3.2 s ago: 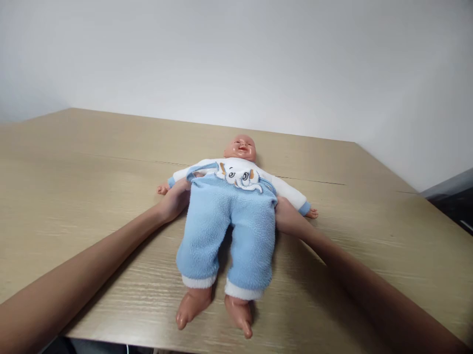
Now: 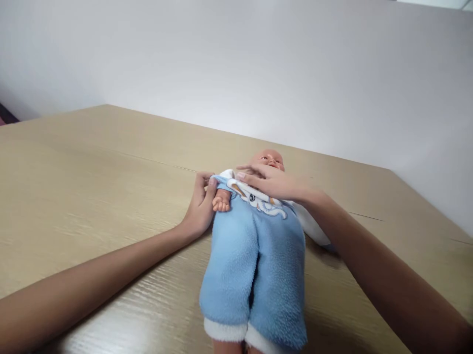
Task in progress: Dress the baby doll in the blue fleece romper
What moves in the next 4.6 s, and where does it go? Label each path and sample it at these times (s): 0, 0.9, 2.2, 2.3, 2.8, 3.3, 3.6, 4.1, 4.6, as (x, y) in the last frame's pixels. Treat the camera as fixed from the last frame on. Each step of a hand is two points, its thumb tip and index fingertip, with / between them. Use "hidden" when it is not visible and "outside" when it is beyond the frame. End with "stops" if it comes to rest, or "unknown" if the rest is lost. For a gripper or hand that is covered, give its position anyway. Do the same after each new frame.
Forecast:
right hand: (237, 178)/(234, 174) (261, 187)/(264, 180) unknown

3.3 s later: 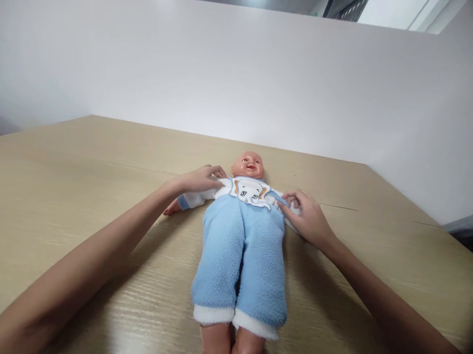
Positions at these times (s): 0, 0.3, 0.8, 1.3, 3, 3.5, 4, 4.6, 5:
left hand: (221, 184)/(225, 179) (245, 181)/(248, 177) (278, 198)/(278, 197) (287, 198)/(292, 193) (268, 187)/(266, 182) (266, 183)/(266, 178) (266, 188)/(268, 183) (267, 188)/(267, 185) (265, 185)/(262, 180)
right hand: (277, 202)/(281, 201) (302, 231)/(308, 216) (306, 223)/(316, 209) (273, 194)/(279, 183) unknown

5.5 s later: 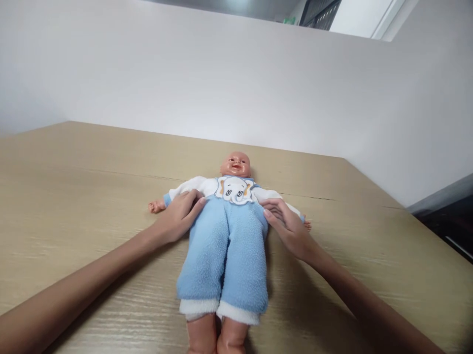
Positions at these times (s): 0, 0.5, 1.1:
left hand: (207, 198)/(203, 206) (204, 197)/(201, 206) (211, 187)/(208, 184)
right hand: (265, 210)/(263, 206) (264, 200)/(264, 201) (278, 223)/(279, 205)

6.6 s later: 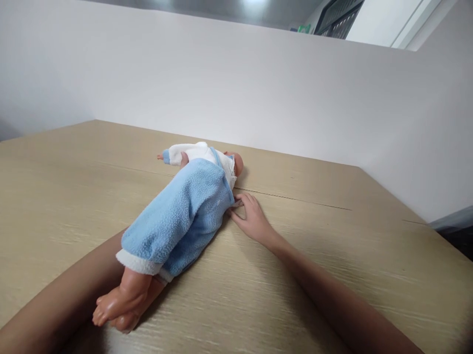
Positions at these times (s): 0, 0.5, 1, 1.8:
blue fleece romper: (186, 214) hidden hidden (222, 228)
right hand: (231, 211)/(232, 203) (272, 237)/(272, 235) (278, 240)/(276, 239) (278, 240)/(273, 239)

